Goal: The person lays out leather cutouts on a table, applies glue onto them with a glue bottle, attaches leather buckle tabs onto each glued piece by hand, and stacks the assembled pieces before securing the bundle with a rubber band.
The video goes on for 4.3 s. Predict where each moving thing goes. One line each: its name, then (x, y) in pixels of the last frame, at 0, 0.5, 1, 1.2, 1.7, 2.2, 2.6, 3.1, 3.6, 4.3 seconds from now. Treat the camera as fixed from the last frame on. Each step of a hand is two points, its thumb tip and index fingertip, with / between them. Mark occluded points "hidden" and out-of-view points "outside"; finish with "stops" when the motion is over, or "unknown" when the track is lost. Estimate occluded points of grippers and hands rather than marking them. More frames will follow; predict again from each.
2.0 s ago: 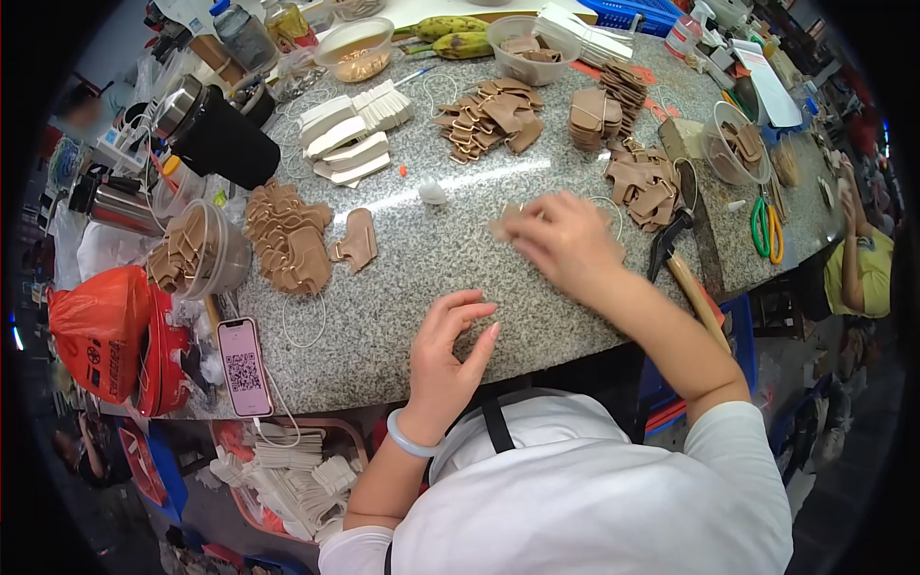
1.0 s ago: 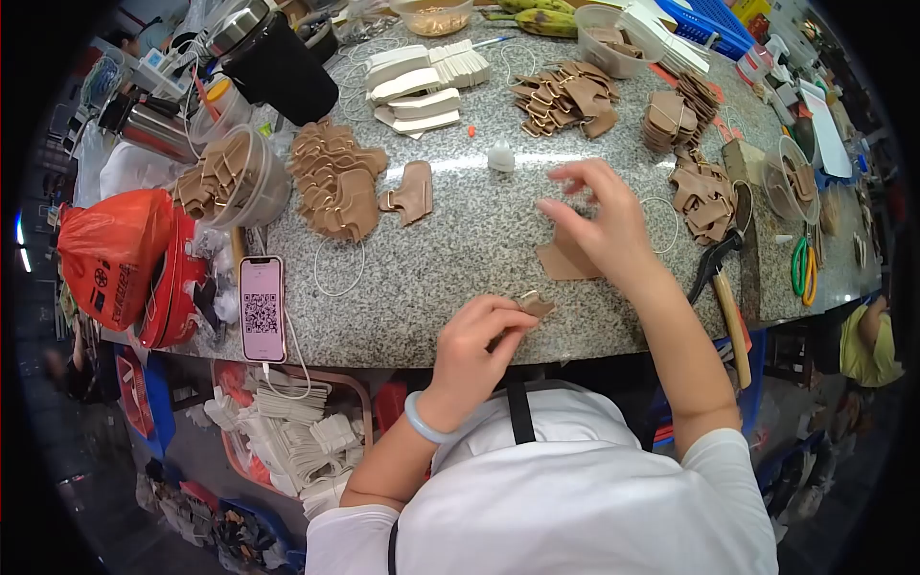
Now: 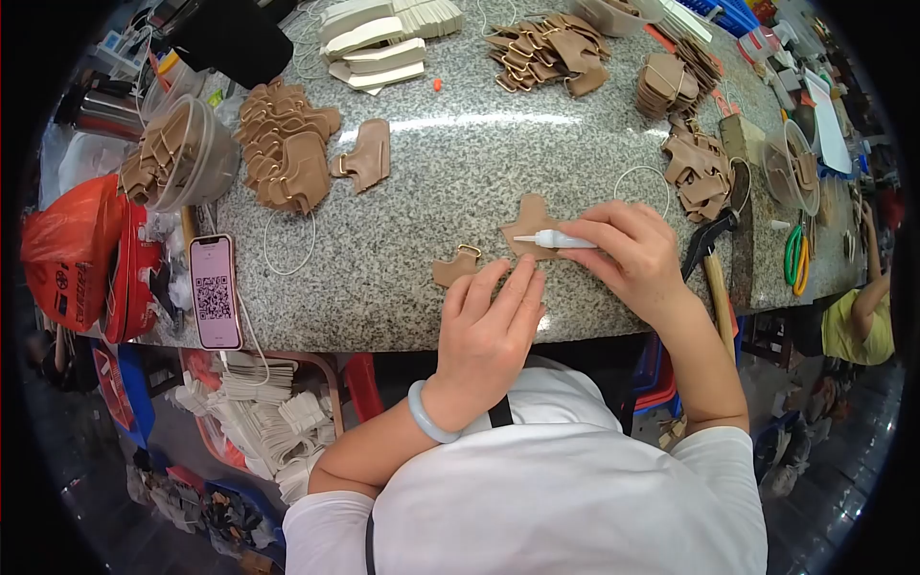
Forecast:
small leather tab with gold buckle: (456, 266) (456, 266) (456, 266) (456, 266) (460, 269) (538, 284) (544, 232) (536, 236) stops
small white glue bottle: (558, 239) (543, 241) (570, 239) (548, 213) (460, 149) stops
right hand: (571, 254)/(569, 228) (580, 256)/(559, 231) (605, 257)/(589, 233) (555, 226)/(556, 197) (466, 171)/(460, 137) (549, 298)/(555, 290) (561, 231)/(561, 227) (549, 236)/(554, 230) stops

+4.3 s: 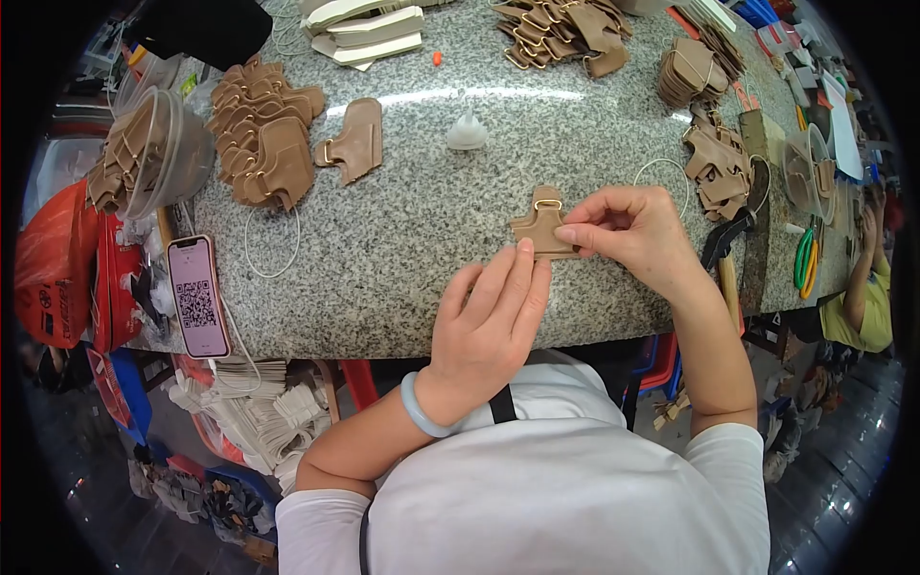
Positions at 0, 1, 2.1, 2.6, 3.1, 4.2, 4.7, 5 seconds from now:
flat brown leather cutout: (546, 226) (548, 220) (271, 157) (273, 166) (279, 178) hidden hidden hidden
small leather tab with gold buckle: (546, 230) (547, 224) (269, 163) (271, 172) (276, 184) hidden hidden hidden
assembled leather piece with buckle: (355, 139) (355, 139) (355, 139) (348, 187) (340, 240) (285, 164) stops
left hand: (526, 298)/(537, 262) (532, 295)/(545, 252) (289, 182)/(240, 166) (298, 181)/(266, 196) (275, 205)/(260, 199) (297, 192)/(224, 155) (462, 195)/(418, 118) (484, 159)/(462, 104)
right hand: (562, 233)/(567, 225) (588, 282)/(565, 244) (398, 249)/(372, 228) (363, 218)/(349, 176) (358, 255)/(333, 226) (820, 491)/(822, 508) unknown

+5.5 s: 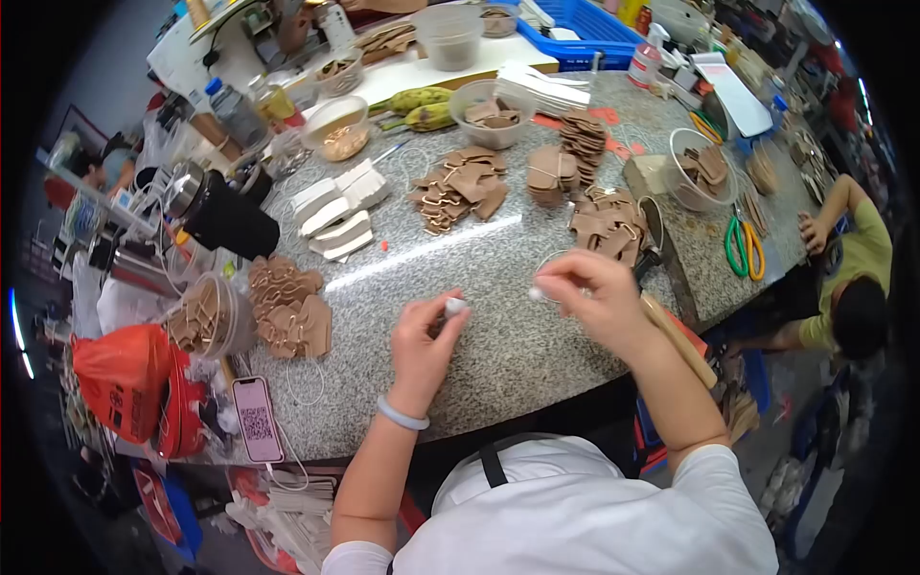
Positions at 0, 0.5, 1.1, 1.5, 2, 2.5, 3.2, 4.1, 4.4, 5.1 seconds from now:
small white glue bottle: (453, 306) (457, 318) (456, 323) (455, 326) (265, 240) (267, 234) (265, 239) stops
small white glue cap: (536, 293) (457, 313) hidden hidden hidden hidden hidden hidden hidden hidden
left hand: (464, 315)/(457, 295) (473, 327)/(463, 307) (467, 335)/(464, 320) (470, 335)/(466, 318) (278, 242)/(264, 238) (277, 238)/(265, 241) (278, 240)/(262, 247) (424, 306)/(416, 285) (480, 340)/(476, 320) (524, 285)/(524, 280)
right hand: (540, 281)/(537, 279) (450, 303)/(455, 293) (451, 324)/(455, 317) (454, 319)/(455, 315) (524, 372)/(517, 351) (521, 373)/(514, 363) (522, 375)/(513, 365) (544, 358)/(541, 345) (641, 246)/(645, 226) (544, 191)/(553, 153)

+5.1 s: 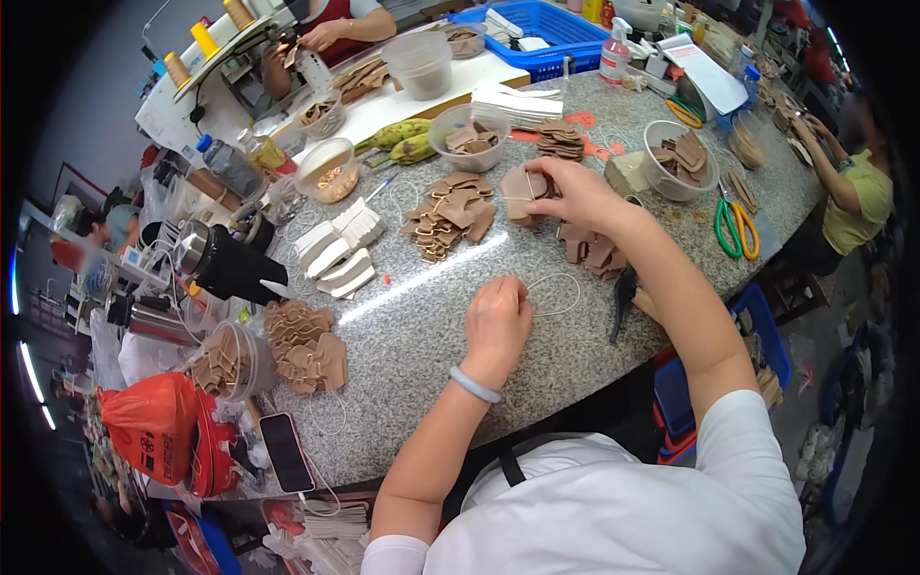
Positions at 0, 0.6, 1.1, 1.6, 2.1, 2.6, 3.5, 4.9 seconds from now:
banded bundle of leather cutouts: (526, 193) (527, 226) (485, 277) (483, 276) (484, 274) (379, 320) (344, 317) (344, 317)
fanned stack of brown leather pieces: (559, 144) (559, 144) (559, 144) (554, 159) (558, 145) (475, 230) (403, 288) (405, 273)
thin white rubber band: (552, 295) (415, 312) (421, 301) (421, 301) (421, 301) (421, 301) hidden hidden
clear plastic tub of leather pieces: (680, 160) (680, 160) (680, 160) (680, 160) (680, 160) (680, 160) (680, 160) (568, 149)
left hand: (520, 300)/(520, 296) (380, 312)/(376, 306) (486, 327)/(472, 289) (486, 323)/(475, 288) (493, 308)/(471, 270) (388, 351)/(357, 328) (414, 380)/(377, 352) (438, 410)/(424, 391)
right hand: (528, 207)/(532, 168) (540, 249)/(521, 204) (529, 217)/(528, 171) (556, 189)/(534, 131) (560, 168)/(539, 120) (490, 254)/(450, 203) (426, 326)/(366, 260) (600, 150)/(594, 140)

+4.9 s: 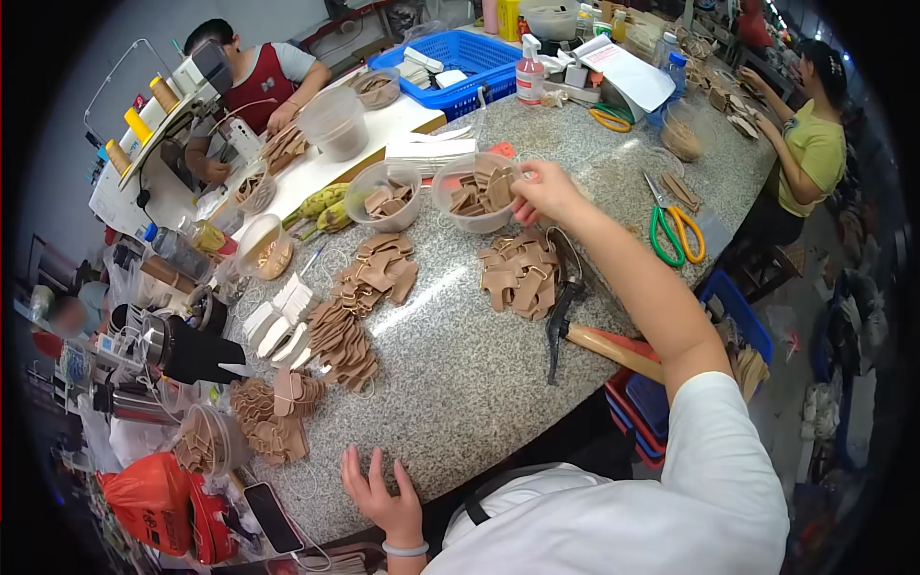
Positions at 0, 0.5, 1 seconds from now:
left hand: (394, 468)/(376, 453) (406, 459)/(390, 440) (488, 428)/(474, 395)
right hand: (514, 186)/(509, 174) (526, 278)/(526, 232) (470, 299)/(481, 251)

